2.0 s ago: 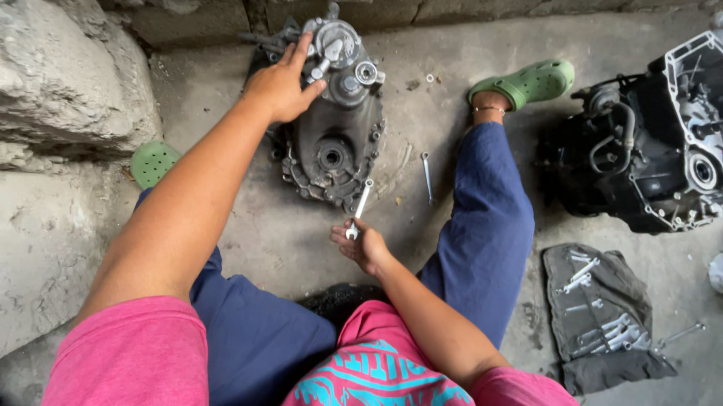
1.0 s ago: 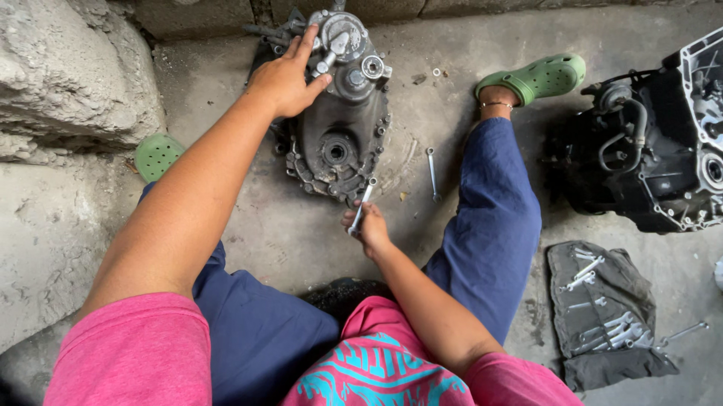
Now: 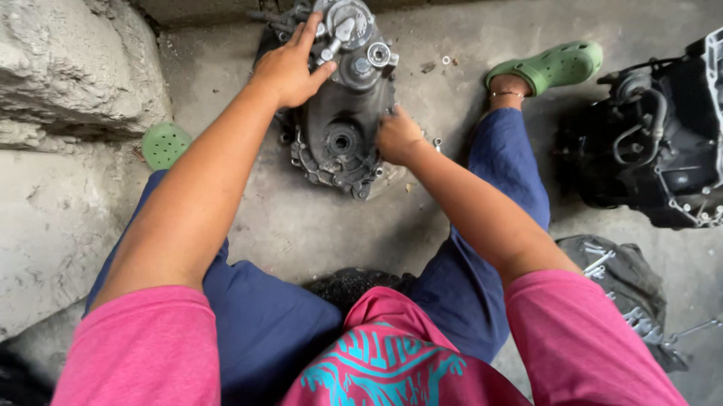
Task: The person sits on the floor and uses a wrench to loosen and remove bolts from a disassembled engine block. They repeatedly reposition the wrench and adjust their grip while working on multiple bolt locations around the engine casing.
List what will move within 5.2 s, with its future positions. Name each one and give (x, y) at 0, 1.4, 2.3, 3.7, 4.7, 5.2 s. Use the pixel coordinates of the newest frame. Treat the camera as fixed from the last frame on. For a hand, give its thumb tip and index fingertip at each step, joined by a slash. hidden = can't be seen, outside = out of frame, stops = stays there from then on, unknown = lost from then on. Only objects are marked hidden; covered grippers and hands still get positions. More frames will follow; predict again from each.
gray metal gearbox casing: (337, 99) (335, 112) (341, 103) (326, 99) (324, 91) (321, 86)
silver combination wrench: hidden (390, 198) hidden (429, 115) (405, 149) (406, 151)
left hand: (330, 66)/(312, 9) (361, 106)/(358, 32) (364, 94)/(328, 28) (308, 58)/(263, 31) (297, 55)/(251, 30) (344, 58)/(291, 1)
right hand: (381, 157)/(388, 150) (386, 178)/(366, 187) (412, 135)/(405, 161) (418, 112)/(424, 118) (404, 141)/(397, 157) (404, 137)/(398, 162)

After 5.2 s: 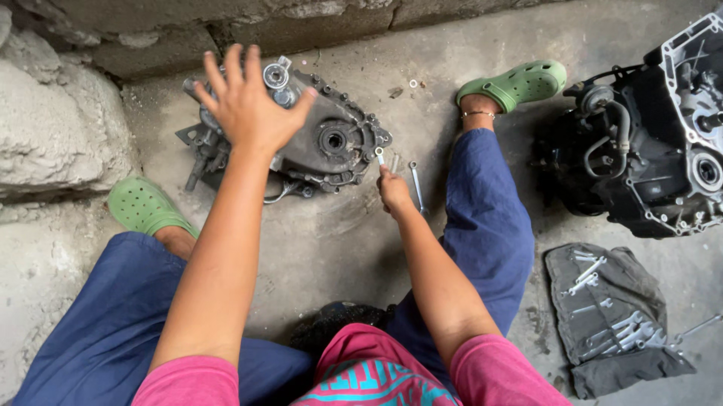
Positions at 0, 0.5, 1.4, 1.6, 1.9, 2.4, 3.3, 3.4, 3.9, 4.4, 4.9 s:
silver combination wrench: (417, 188) (417, 188) (417, 188) (417, 188) (417, 188) (417, 188) (417, 215) (406, 222) (409, 222) (407, 222) (410, 228)
left hand: (307, 96)/(247, 47) (308, 119)/(269, 46) (391, 186)/(394, 180) (392, 188)/(392, 187) (398, 183)/(395, 183) (392, 182)/(390, 184) (386, 183)/(384, 184) (386, 181)/(384, 183) (386, 178)/(384, 181) stops
right hand: (382, 161)/(379, 185) (378, 166)/(384, 173) (381, 197)/(383, 203) (382, 205)/(382, 211) (385, 204)/(387, 209) (378, 202)/(382, 207) (416, 221)/(411, 225) (407, 229)/(405, 235) (408, 229)/(407, 237) (406, 227)/(408, 237) (409, 225)/(413, 242)

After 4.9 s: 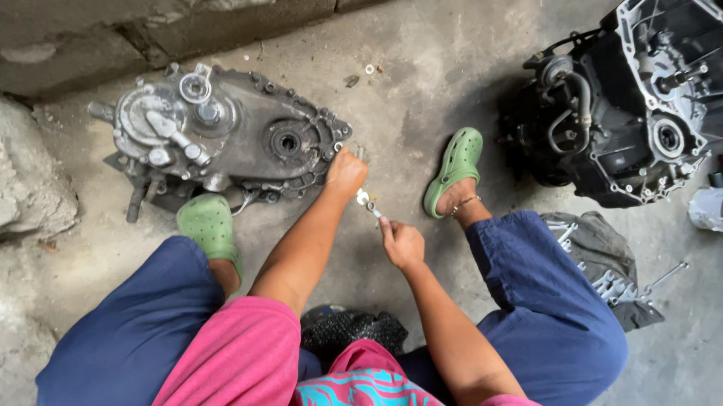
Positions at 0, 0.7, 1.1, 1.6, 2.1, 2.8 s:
right hand: (382, 218)/(389, 233) (376, 216)/(390, 237) (368, 218)/(371, 244) (377, 223)/(377, 234) stops

